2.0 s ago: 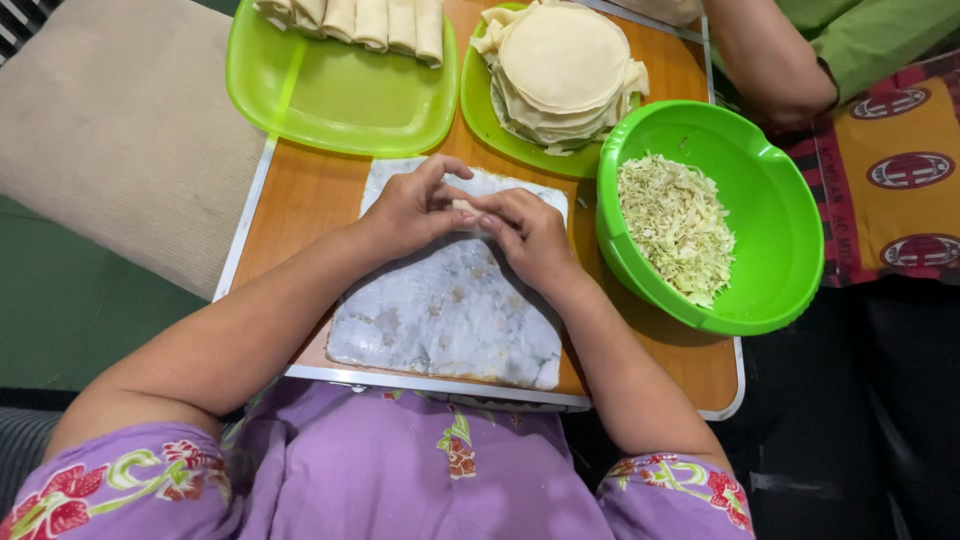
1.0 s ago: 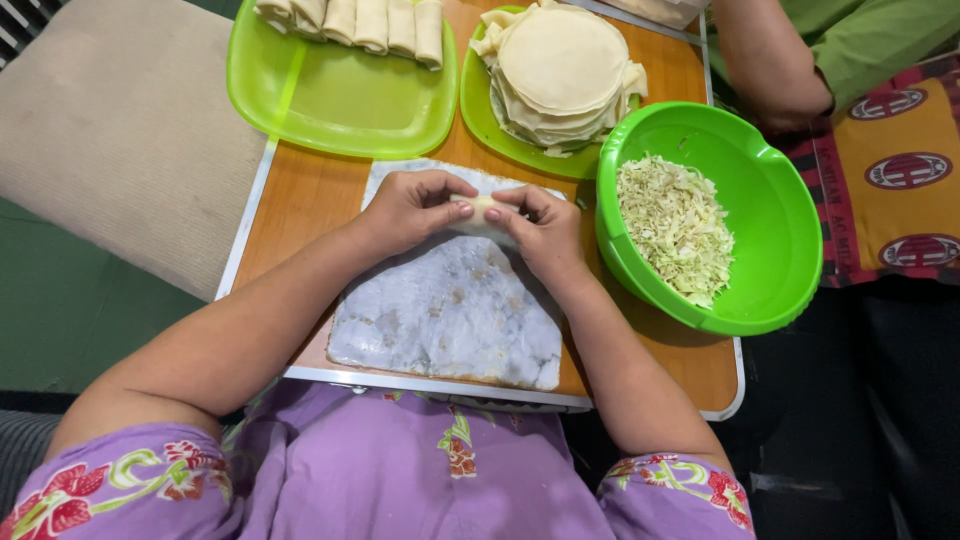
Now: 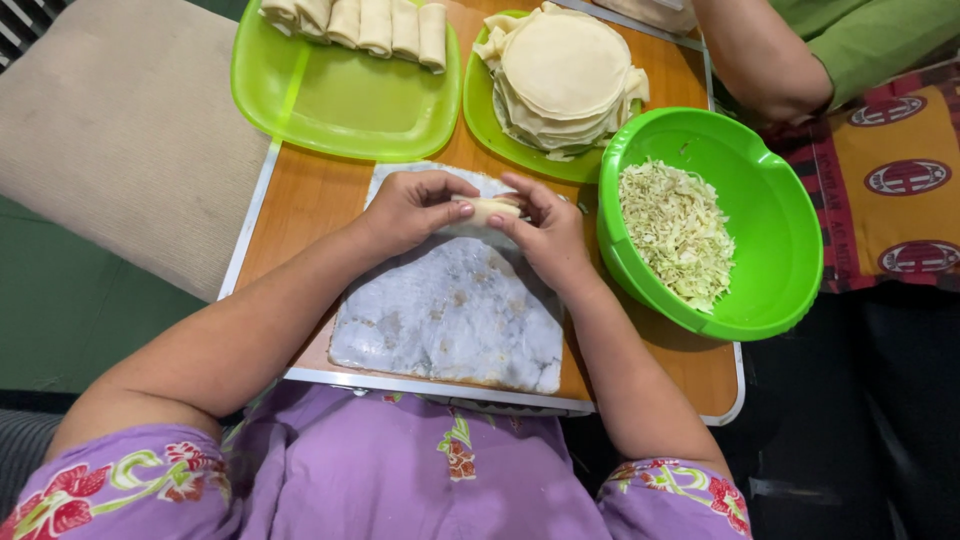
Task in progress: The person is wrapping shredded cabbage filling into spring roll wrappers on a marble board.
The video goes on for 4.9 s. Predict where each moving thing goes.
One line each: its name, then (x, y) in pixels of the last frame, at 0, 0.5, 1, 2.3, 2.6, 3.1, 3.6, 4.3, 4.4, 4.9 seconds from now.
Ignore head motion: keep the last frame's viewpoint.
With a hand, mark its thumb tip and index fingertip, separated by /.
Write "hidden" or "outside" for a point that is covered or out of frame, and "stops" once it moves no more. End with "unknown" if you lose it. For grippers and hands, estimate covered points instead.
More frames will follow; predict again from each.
rolled spring roll: (486, 212) (484, 221) (476, 191) outside outside outside outside outside stops
left hand: (466, 211)/(474, 200) (478, 238)/(472, 210) (463, 198)/(472, 180) outside outside outside (377, 5)/outside (489, 54)/(495, 18) (541, 82)/(541, 66) (565, 101)/(569, 91)
right hand: (493, 217)/(503, 180) (496, 219)/(501, 189) (526, 195)/(531, 162) (501, 205)/(505, 178) (499, 204)/(505, 177) (499, 207)/(506, 175) (497, 207)/(503, 178) (499, 202)/(502, 177) (514, 194)/(516, 173) (517, 189)/(516, 169)

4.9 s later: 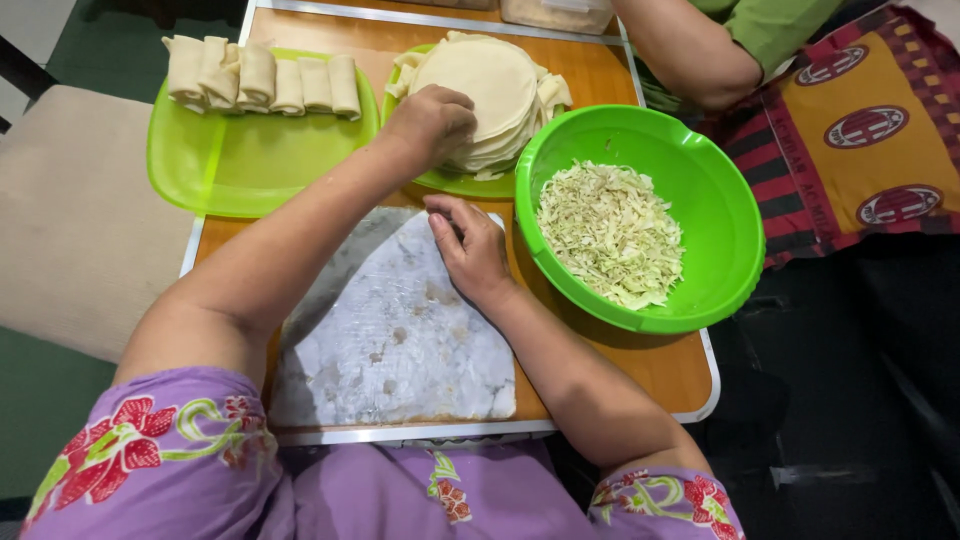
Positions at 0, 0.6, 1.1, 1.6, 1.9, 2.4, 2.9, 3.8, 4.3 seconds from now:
round spring roll wrapper: (477, 85) (477, 85) (477, 85) (477, 85) (459, 89) (461, 97) (466, 89) (469, 81) (491, 32)
left hand: (468, 136)/(469, 128) (459, 135)/(467, 130) (453, 142)/(463, 130) (455, 124)/(455, 119) (458, 120)/(453, 112) (446, 150)/(445, 102) (443, 98)/(437, 88) (429, 83)/(425, 71) outside
right hand: (434, 218)/(431, 201) (434, 219)/(430, 200) (422, 224)/(418, 203) (506, 107)/(502, 90) (458, 132)/(464, 108) (464, 121)/(473, 113) (452, 129)/(460, 87) (468, 85)/(476, 84) (497, 2)/outside

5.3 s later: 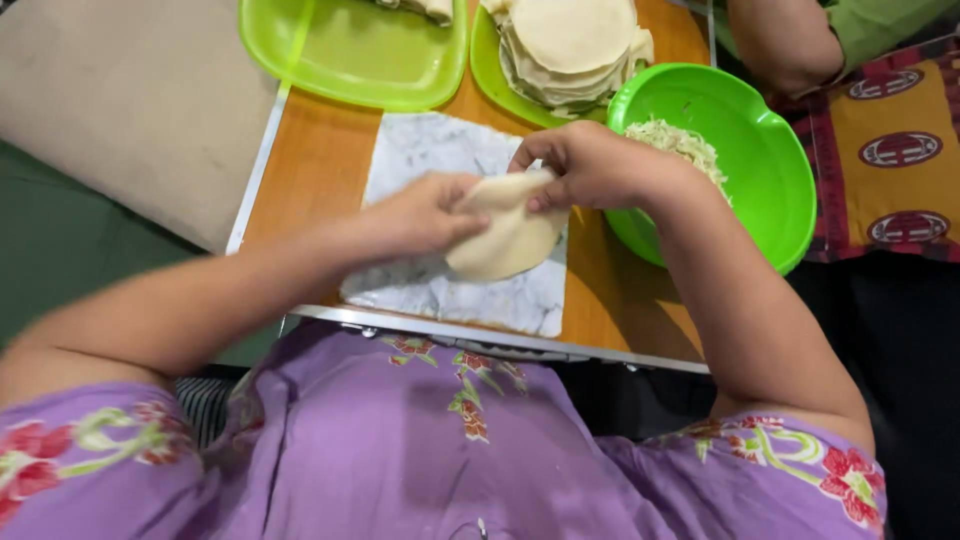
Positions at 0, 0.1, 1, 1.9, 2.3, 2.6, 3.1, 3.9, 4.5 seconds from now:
round spring roll wrapper: (507, 225) (516, 225) (471, 199) (519, 194) (500, 220) (495, 228) (528, 243) stops
left hand: (490, 220)/(511, 206) (500, 224)/(516, 205) (421, 226)/(400, 172) (474, 144)/(478, 151) (432, 290)/(457, 256) (439, 185)/(437, 160) (454, 189)/(445, 183) (444, 144)/(452, 143) (470, 175)/(471, 165)
right hand: (529, 208)/(515, 176) (530, 203)/(507, 165) (450, 256)/(456, 233) (559, 165)/(548, 168) (534, 279)/(519, 271) (520, 203)/(510, 187) (659, 152)/(655, 135) (653, 204)/(638, 167) (736, 182)/(729, 167)

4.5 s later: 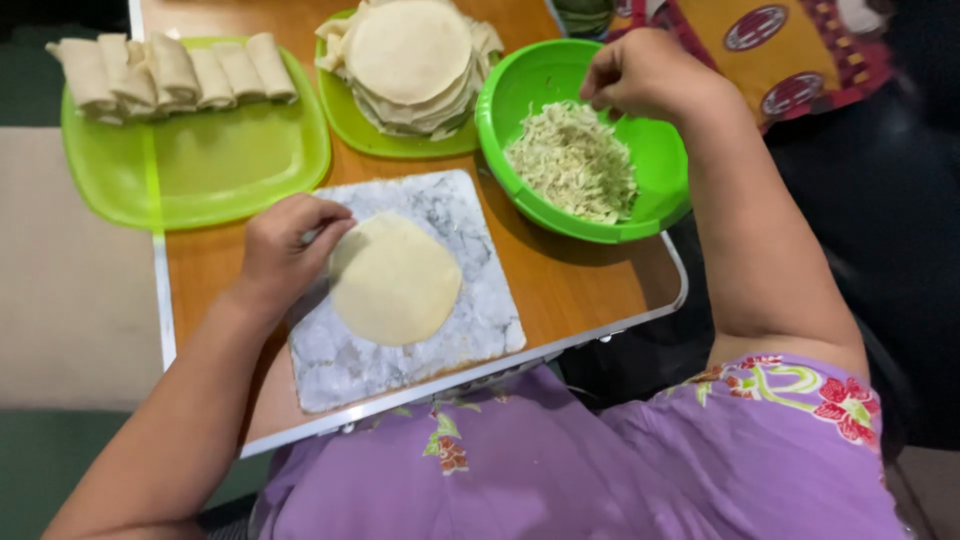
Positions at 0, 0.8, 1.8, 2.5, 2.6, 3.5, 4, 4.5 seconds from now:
left hand: (345, 222)/(341, 212) (463, 184)/(464, 169) (452, 189)/(458, 161) (513, 162)/(513, 154) (509, 148)/(520, 138) (512, 145)/(545, 100) (519, 156)/(548, 116) (529, 133)/(547, 111)
right hand: (595, 114)/(585, 103) (563, 144)/(571, 126) (565, 155)/(531, 86) (538, 149)/(534, 134) (559, 153)/(554, 135) (560, 150)/(538, 98) (543, 181)/(525, 140) (592, 239)/(575, 145)

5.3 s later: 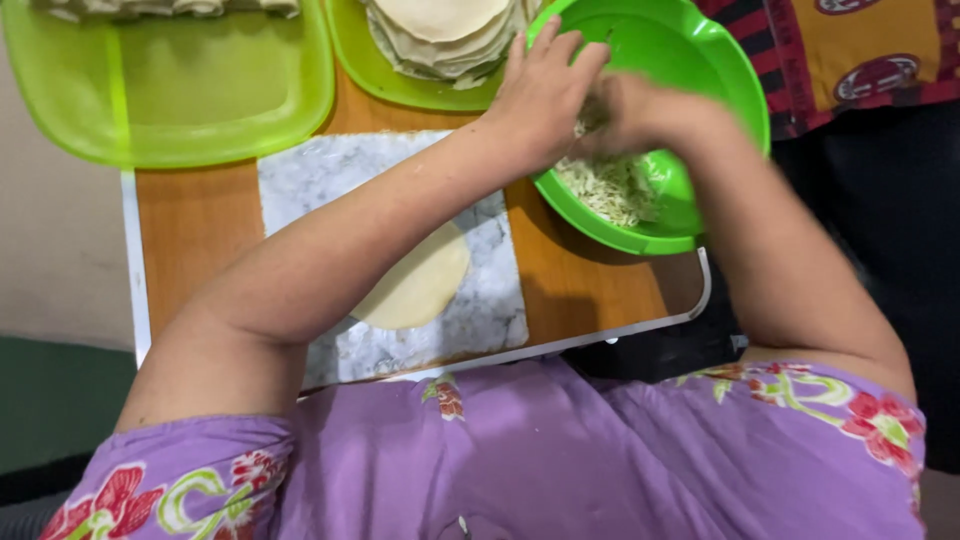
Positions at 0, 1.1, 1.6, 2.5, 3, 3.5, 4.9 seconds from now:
pinch of shredded cabbage: hidden hidden (620, 112) (651, 115) (589, 150) (362, 290) (378, 289)
left hand: (570, 117)/(600, 50) (525, 88)/(568, 43) (351, 149)/(341, 96) (342, 174)/(339, 130) (359, 212)/(361, 170) (356, 262)/(365, 237) (393, 325)/(368, 276)
right hand: (578, 155)/(578, 103) (595, 177)/(585, 133) (630, 125)/(620, 105) (643, 123)/(639, 99) (592, 146)/(585, 135) (378, 285)/(370, 277) (409, 293)/(398, 259)

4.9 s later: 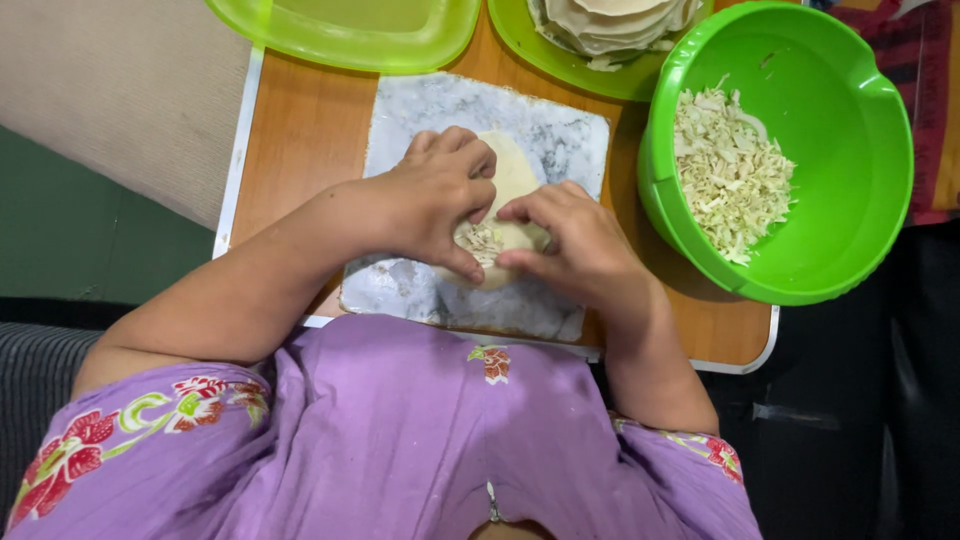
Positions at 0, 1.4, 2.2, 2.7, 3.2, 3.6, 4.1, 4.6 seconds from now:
round spring roll wrapper: (492, 210) (492, 210) (492, 210) (492, 210) (492, 210) (492, 210) (489, 193) (489, 182)
pinch of shredded cabbage: (478, 245) (495, 253) (490, 225) (490, 225) (490, 225) (490, 225) (490, 225) (484, 206)
left hand: (471, 281)/(464, 223) (473, 258)/(487, 228) (428, 250)/(441, 219) (446, 224)/(459, 206) (449, 232)/(461, 214) (447, 237)/(460, 223) (453, 275)/(449, 255) (466, 229)/(467, 215)
right hand: (503, 258)/(504, 219) (501, 240)/(503, 228) (540, 235)/(539, 218) (539, 215)/(539, 193) (529, 215)/(536, 211) (518, 230)/(516, 216) (496, 271)/(496, 262) (510, 224)/(508, 212)

